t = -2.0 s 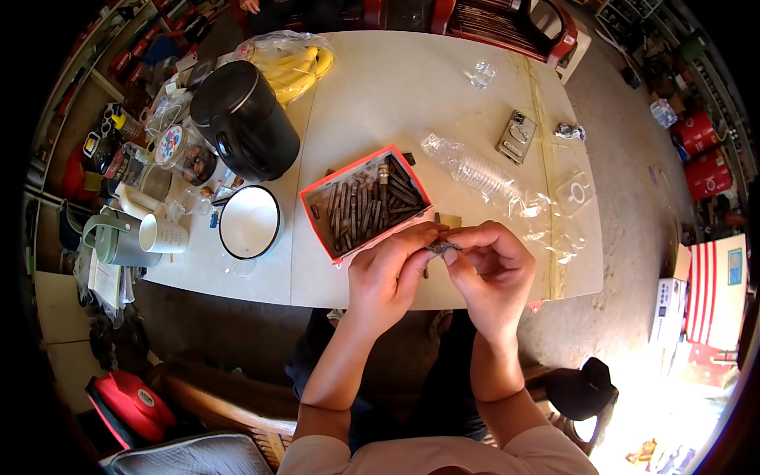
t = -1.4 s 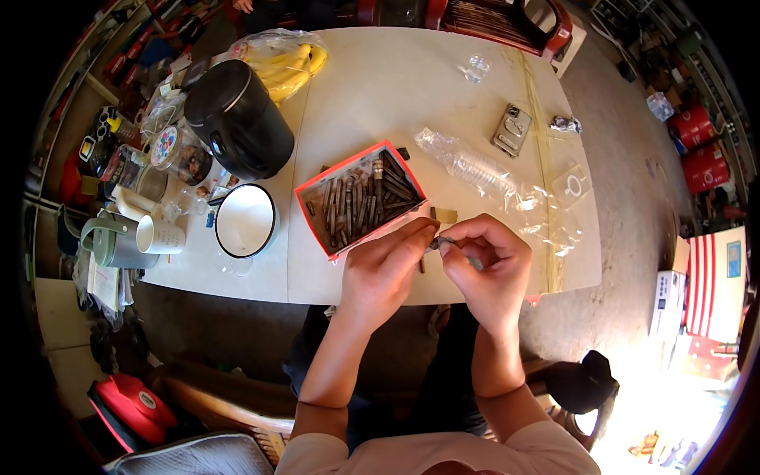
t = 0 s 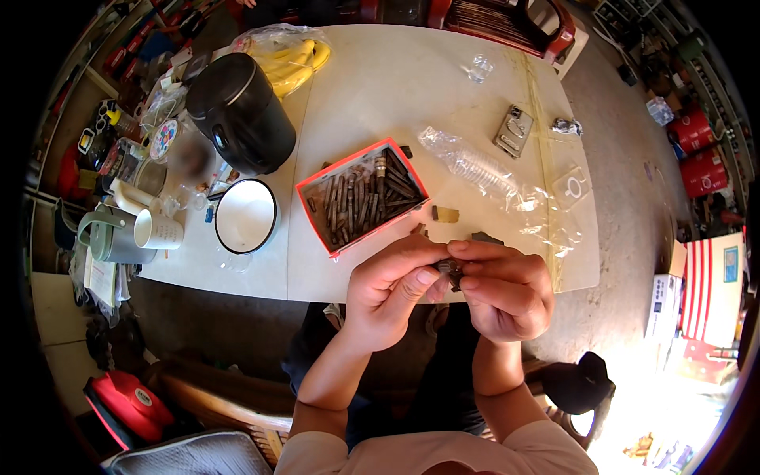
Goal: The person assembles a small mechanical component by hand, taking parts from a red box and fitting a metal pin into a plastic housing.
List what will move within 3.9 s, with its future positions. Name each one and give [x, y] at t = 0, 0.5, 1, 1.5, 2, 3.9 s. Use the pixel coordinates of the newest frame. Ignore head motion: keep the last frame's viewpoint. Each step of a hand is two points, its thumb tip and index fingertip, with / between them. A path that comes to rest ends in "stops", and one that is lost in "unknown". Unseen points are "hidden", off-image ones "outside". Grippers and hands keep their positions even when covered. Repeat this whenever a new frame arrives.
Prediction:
small threaded metal pin (tap bit): [443, 266] [437, 260] [442, 264] [442, 266] [444, 271] [455, 300]
small dark folded piece of sandpaper: [456, 274] [449, 266] [454, 268] [464, 271] [457, 277] [472, 309]
left hand: [430, 270]/[449, 249] [430, 267]/[446, 246] [434, 270]/[449, 249] [426, 266]/[446, 248] [429, 272]/[439, 261] [437, 305]/[449, 281]
right hand: [449, 283]/[468, 278] [448, 279]/[462, 271] [453, 278]/[468, 274] [470, 275]/[476, 274] [464, 279]/[467, 274] [477, 311]/[487, 304]

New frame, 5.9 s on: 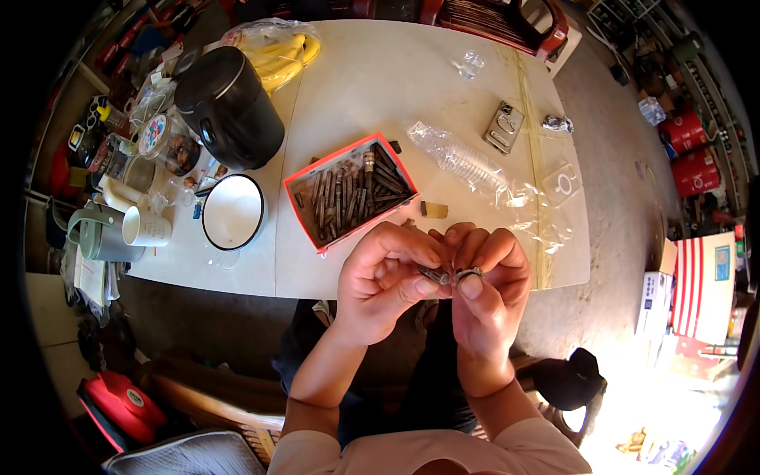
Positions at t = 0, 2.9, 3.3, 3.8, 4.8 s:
small threaded metal pin (tap bit): [433, 274] [437, 262] [427, 254] [421, 252] [416, 241]
small dark folded piece of sandpaper: [467, 273] [457, 250] [450, 248] [466, 261] [436, 243]
left hand: [432, 283]/[426, 260] [415, 254]/[455, 230] [405, 239]/[450, 236] [405, 257]/[423, 235] [418, 251]/[415, 233]
right hand: [458, 280]/[478, 271] [455, 267]/[459, 221] [434, 255]/[446, 232] [473, 269]/[477, 239] [445, 246]/[462, 238]

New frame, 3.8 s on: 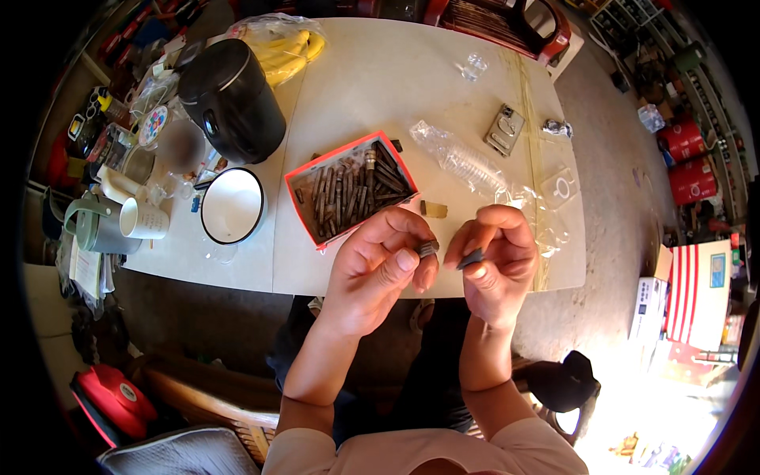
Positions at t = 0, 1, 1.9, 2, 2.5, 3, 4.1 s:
small threaded metal pin (tap bit): [426, 249] [420, 238] [417, 239] [425, 244] [431, 245] [419, 230] [421, 230]
small dark folded piece of sandpaper: [470, 259] [441, 241] [440, 239] [448, 238] [453, 237] [450, 243] [438, 232]
left hand: [411, 254]/[428, 233] [423, 248]/[419, 230] [429, 243]/[422, 229] [433, 246]/[428, 233] [436, 247]/[429, 231] [416, 235]/[423, 224] [423, 238]/[424, 226]
right hand: [477, 266]/[481, 238] [450, 244]/[467, 237] [451, 242]/[466, 234] [453, 242]/[468, 234] [455, 238]/[469, 234] [461, 237]/[472, 230] [449, 229]/[460, 224]

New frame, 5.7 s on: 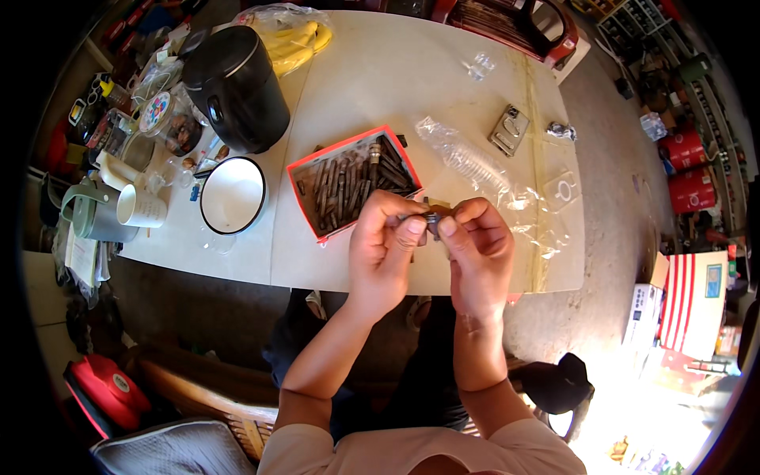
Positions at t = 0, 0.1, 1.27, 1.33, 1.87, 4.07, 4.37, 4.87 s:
small threaded metal pin (tap bit): [427, 218] [428, 224] [432, 219] [435, 220] [428, 218] [431, 231] [429, 229] [413, 226]
right hand: [444, 225]/[459, 222] [456, 220]/[470, 217] [452, 222]/[465, 221] [453, 222]/[465, 221] [450, 219]/[463, 219] [446, 245]/[466, 226] stops

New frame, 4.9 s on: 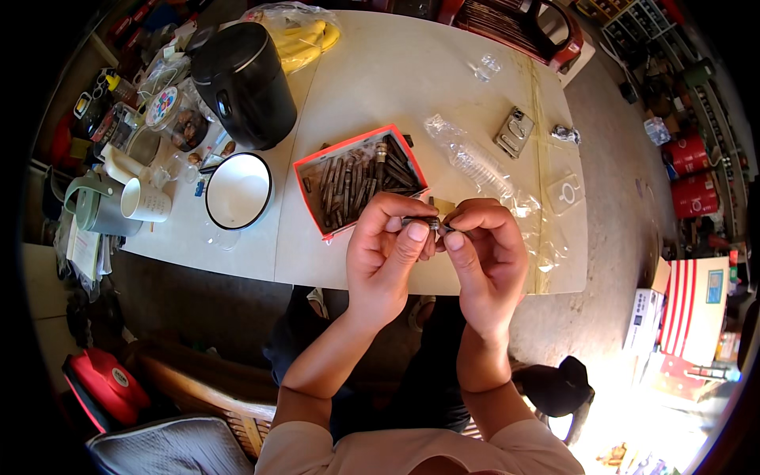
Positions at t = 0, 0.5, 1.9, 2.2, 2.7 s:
small threaded metal pin (tap bit): [422, 222] [413, 229] [441, 228] [435, 227] [430, 227]
right hand: [451, 239]/[459, 223] [454, 235]/[473, 211] [455, 239]/[473, 222] [448, 238]/[465, 221] [446, 237]/[460, 221]

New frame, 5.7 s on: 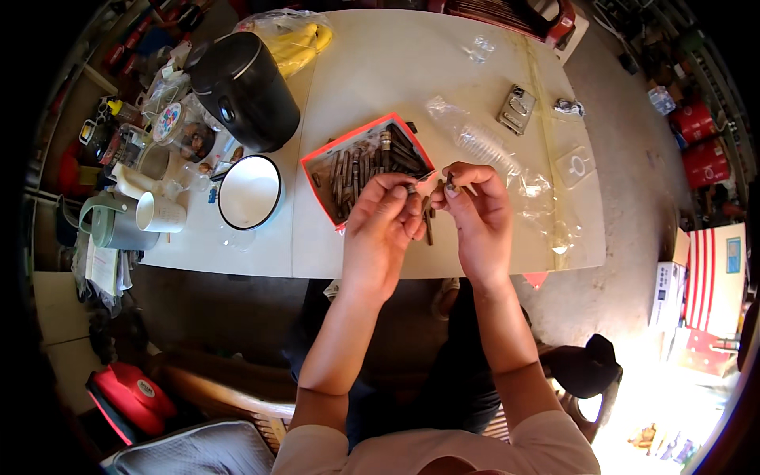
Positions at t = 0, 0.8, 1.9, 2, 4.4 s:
small threaded metal pin (tap bit): [410, 189] [405, 197] [447, 217] stops
small dark folded piece of sandpaper: [450, 183] [441, 208] [464, 220] [465, 219] [468, 213]
left hand: [401, 190]/[411, 185] [408, 200]/[413, 183] [425, 194]/[444, 210] stops
right hand: [454, 190]/[457, 180] [436, 218]/[449, 195] [456, 222]/[479, 220] [455, 222]/[479, 220] [459, 217]/[484, 217]

